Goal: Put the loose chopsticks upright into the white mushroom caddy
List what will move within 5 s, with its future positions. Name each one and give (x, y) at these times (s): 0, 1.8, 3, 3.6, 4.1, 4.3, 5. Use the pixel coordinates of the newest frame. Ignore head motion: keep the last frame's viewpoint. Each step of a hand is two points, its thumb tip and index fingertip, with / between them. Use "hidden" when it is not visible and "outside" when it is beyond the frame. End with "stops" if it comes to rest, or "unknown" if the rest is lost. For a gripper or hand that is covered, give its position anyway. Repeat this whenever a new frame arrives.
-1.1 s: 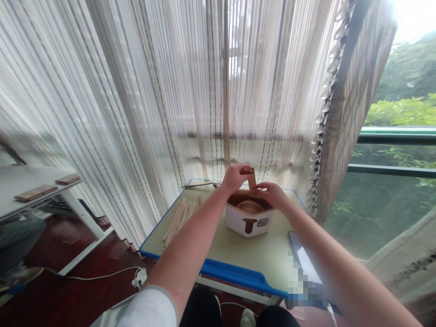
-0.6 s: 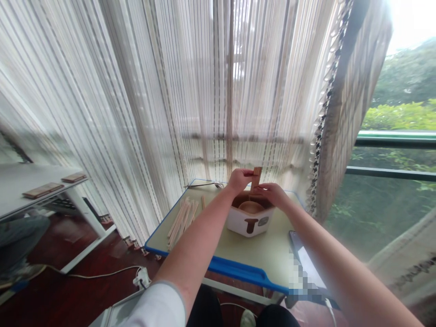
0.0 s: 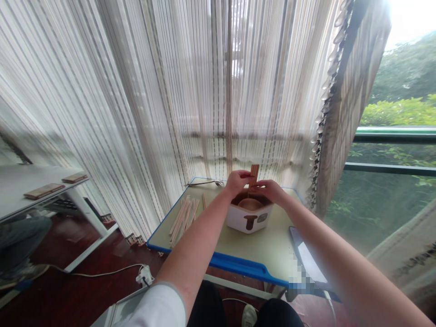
brown wooden chopstick: hidden (201, 217) (201, 217) (202, 219) (206, 209) (192, 213) (204, 214)
left hand: (254, 179)/(253, 175) (230, 210)/(224, 204) (189, 224)/(189, 215) (191, 226)/(191, 217) (195, 222)/(193, 213) (194, 211)/(195, 205) (204, 208)/(204, 203)
right hand: (252, 188)/(251, 187) (247, 184)/(249, 185) (209, 232)/(210, 231) (213, 228)/(214, 233) (221, 225)/(221, 223) (214, 229)/(213, 226) (210, 233)/(209, 231)

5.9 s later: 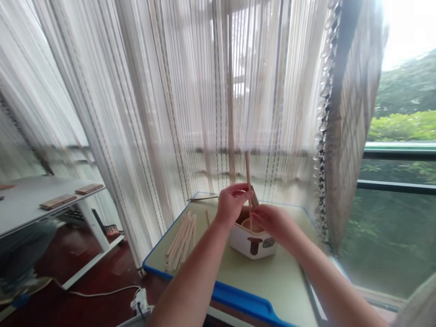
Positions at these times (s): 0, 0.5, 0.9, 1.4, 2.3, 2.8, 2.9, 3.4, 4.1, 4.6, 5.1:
brown wooden chopstick: (249, 189) (263, 175) (259, 180) (257, 187) (259, 196) stops
brown wooden chopstick: (208, 223) (208, 223) (208, 223) (208, 223) (208, 223) (208, 223) (208, 223) (208, 223) (208, 223) (204, 239) (199, 233)
left hand: (254, 192)/(251, 186) (265, 179)/(264, 175) (262, 180)/(261, 177) (259, 182)/(258, 180) (257, 185)/(257, 183) (256, 190)/(254, 183) (255, 190)/(254, 185) (257, 194)/(256, 189) (194, 231)/(193, 224) (206, 237)/(208, 232) (203, 234)/(205, 230)
right hand: (253, 215)/(253, 217) (268, 197)/(266, 198) (263, 200)/(260, 200) (263, 201)/(260, 202) (263, 205)/(260, 204) (262, 205)/(259, 206) (262, 205)/(259, 206) (262, 205)/(259, 205) (211, 246)/(207, 240) (222, 248)/(220, 246) (221, 248)/(217, 244)

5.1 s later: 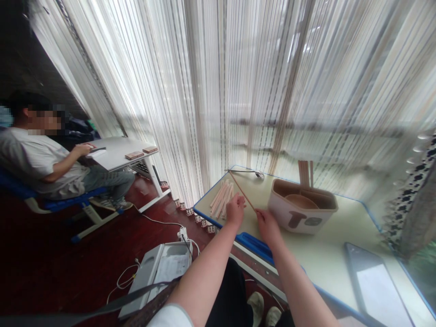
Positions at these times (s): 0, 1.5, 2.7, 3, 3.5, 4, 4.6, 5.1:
brown wooden chopstick: (244, 194) (240, 196) (349, 147) (329, 151) (317, 161) (314, 171) (312, 173) (312, 175)
left hand: (244, 197)/(245, 195) (241, 196)/(240, 194) (357, 150)/(352, 146) (335, 149)/(330, 147) (322, 149)/(322, 150) (315, 156)/(314, 156) (308, 160)/(308, 154) (307, 169)/(306, 167)
right hand: (259, 212)/(254, 209) (254, 213)/(252, 213) (347, 173)/(339, 171) (334, 171)/(326, 169) (321, 182)/(317, 182) (319, 184)/(314, 185) (318, 181)/(312, 182) (317, 181)/(309, 183)

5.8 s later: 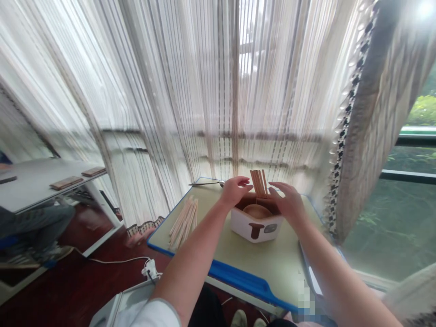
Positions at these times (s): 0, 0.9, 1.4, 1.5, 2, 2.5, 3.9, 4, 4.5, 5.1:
pale wooden chopstick: hidden hidden hidden hidden (192, 222) (194, 223) (194, 227) (194, 227) (223, 177) (239, 170)
left hand: (253, 187)/(251, 181) (177, 215)/(179, 212) (178, 218)/(181, 218) (178, 217)/(181, 219) (185, 224)/(185, 216) (184, 221)/(185, 215) (186, 220)/(187, 215) (182, 217)/(184, 213) (218, 200)/(221, 197) (235, 187)/(238, 186)
right hand: (272, 189)/(269, 184) (186, 241)/(182, 237) (191, 242)/(184, 240) (192, 242)/(184, 240) (190, 242)/(185, 243) (191, 238)/(187, 237) (196, 231)/(189, 227) (197, 227)/(191, 221) (218, 182)/(219, 176) (239, 167)/(237, 163)

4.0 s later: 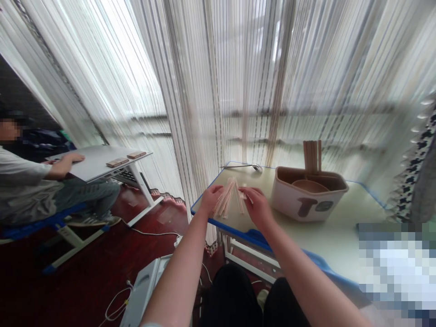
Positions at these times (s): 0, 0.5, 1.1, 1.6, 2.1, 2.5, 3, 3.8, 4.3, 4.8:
pale wooden chopstick: (239, 195) (273, 146) (287, 142) (278, 151) (276, 157) (280, 157) (281, 162) (280, 168) (278, 163) (278, 163)
left hand: (222, 189)/(222, 187) (267, 169)/(267, 168) (283, 160)/(284, 159) (279, 164)/(278, 163) (279, 165)/(277, 164) (278, 166)/(279, 165) (279, 167)/(279, 167) (269, 163)/(270, 165) (265, 159)/(265, 161) (222, 170)/(216, 164)
right hand: (245, 194)/(237, 189) (274, 146)/(272, 141) (292, 134)/(289, 132) (282, 152)/(281, 153) (283, 152)/(283, 156) (283, 145)/(282, 147) (287, 150)/(285, 152) (282, 158)/(281, 157) (284, 152)/(283, 148) (245, 177)/(239, 169)

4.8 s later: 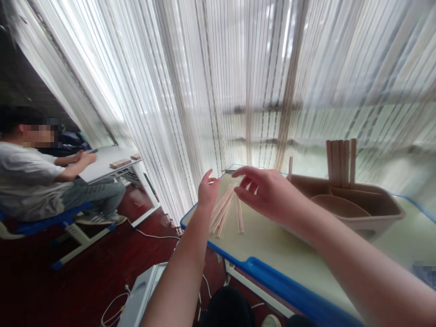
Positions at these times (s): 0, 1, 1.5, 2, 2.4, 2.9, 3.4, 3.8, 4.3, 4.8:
pale wooden chopstick: (240, 215) (241, 198) (233, 196) (232, 201) (228, 205) (225, 207) (226, 209) (231, 205) (258, 182) (334, 136)
left hand: (218, 177)/(212, 169) (226, 203)/(225, 196) (223, 202)/(223, 194) (222, 196)/(224, 194) (213, 192)/(216, 189) (213, 194)/(216, 192) (215, 193)/(217, 194) (220, 196)/(219, 188) (226, 179)/(227, 172) (314, 182)/(308, 176)
right hand: (240, 191)/(234, 179) (252, 216)/(250, 214) (243, 211)/(245, 214) (238, 210)/(236, 211) (235, 214)/(233, 213) (233, 213)/(230, 214) (234, 215)/(230, 215) (233, 204)/(226, 205) (257, 179)/(248, 175) (355, 120)/(337, 118)

